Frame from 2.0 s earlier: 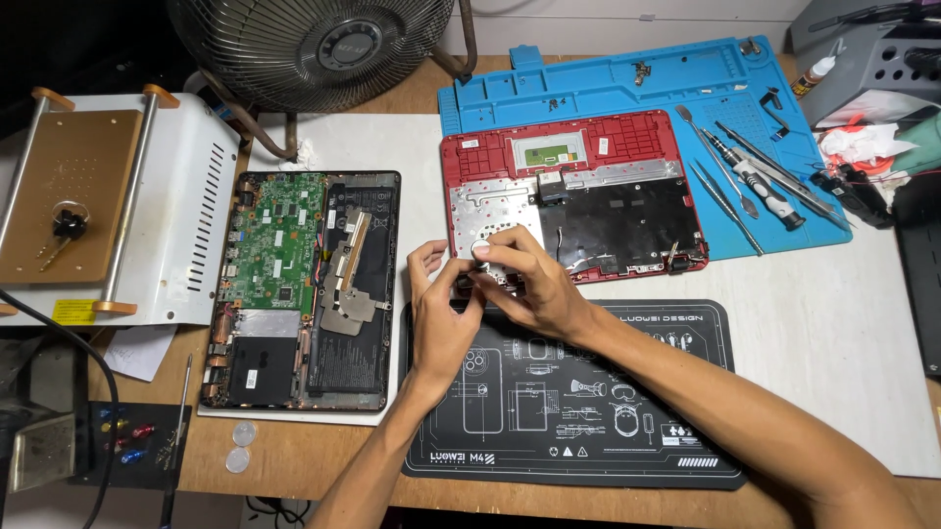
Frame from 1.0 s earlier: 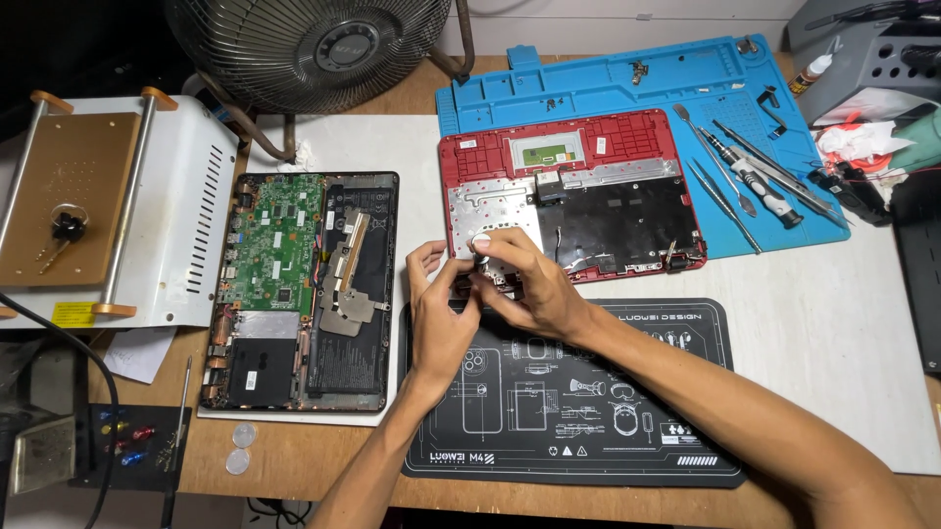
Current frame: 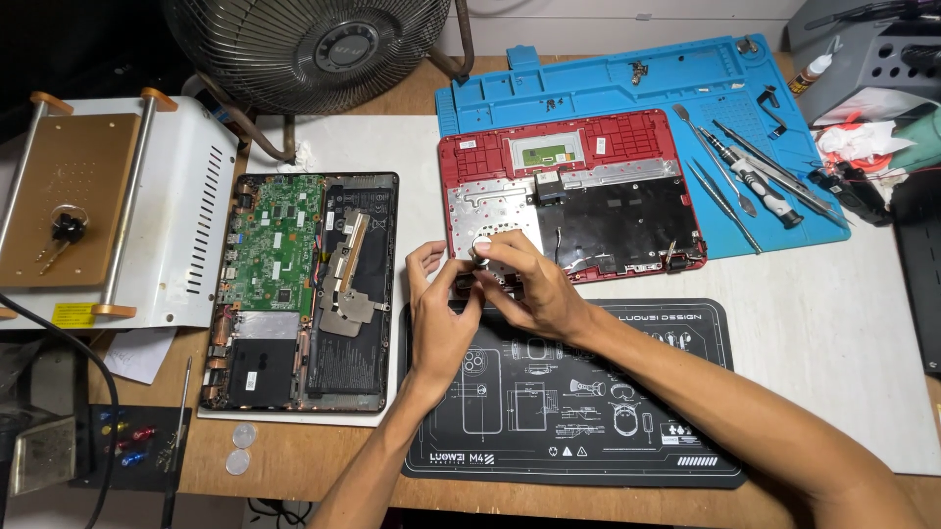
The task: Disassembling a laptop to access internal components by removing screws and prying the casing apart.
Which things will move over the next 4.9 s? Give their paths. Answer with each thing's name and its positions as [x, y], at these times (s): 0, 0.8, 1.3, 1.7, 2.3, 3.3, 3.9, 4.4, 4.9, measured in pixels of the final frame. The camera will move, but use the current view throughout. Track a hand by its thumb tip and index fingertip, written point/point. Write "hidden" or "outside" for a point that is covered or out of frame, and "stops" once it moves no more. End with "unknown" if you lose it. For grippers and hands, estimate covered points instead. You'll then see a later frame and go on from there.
dark precision screwdriver with silver cap: [479, 259] [483, 258] [490, 259] [493, 256] [508, 253] [469, 265] [496, 283] [545, 283] [556, 285]
left hand: [481, 283]/[475, 273] [484, 282]/[476, 272] [479, 279]/[477, 272] [478, 278]/[476, 275] [478, 275]/[479, 273] [475, 275]/[472, 284] [481, 277]/[483, 276] [523, 223]/[522, 220] [555, 109]/[556, 105]
right hand: [482, 279]/[476, 249] [485, 278]/[486, 249] [489, 276]/[497, 250] [486, 273]/[500, 247] [497, 267]/[518, 247] [494, 275]/[476, 252] [502, 279]/[495, 264] [535, 257]/[535, 252] [542, 255]/[539, 252]

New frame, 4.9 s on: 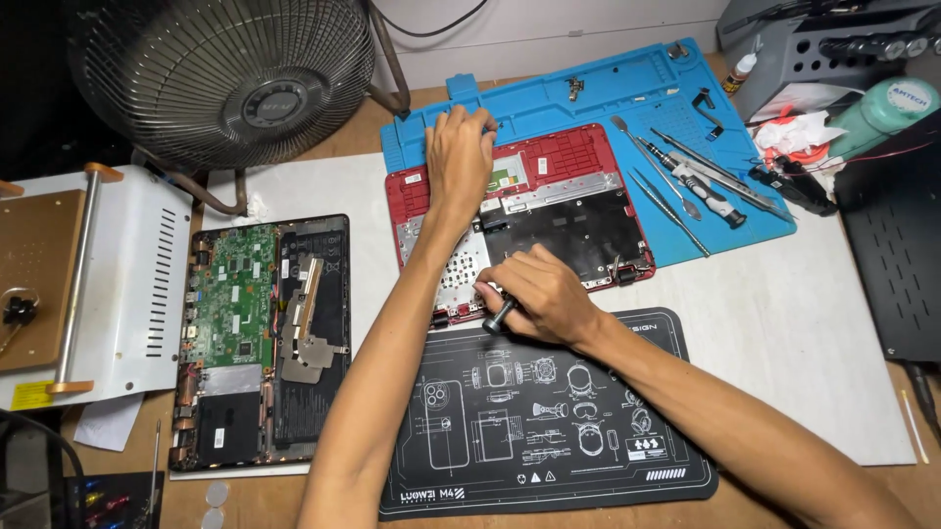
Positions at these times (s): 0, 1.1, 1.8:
dark precision screwdriver with silver cap: [500, 314] [487, 289] [527, 254]
left hand: [491, 136]/[491, 133] [491, 167]/[483, 155] [526, 161]/[525, 155]
right hand: [482, 286]/[480, 283] [485, 282]/[479, 264] [533, 249]/[521, 237]

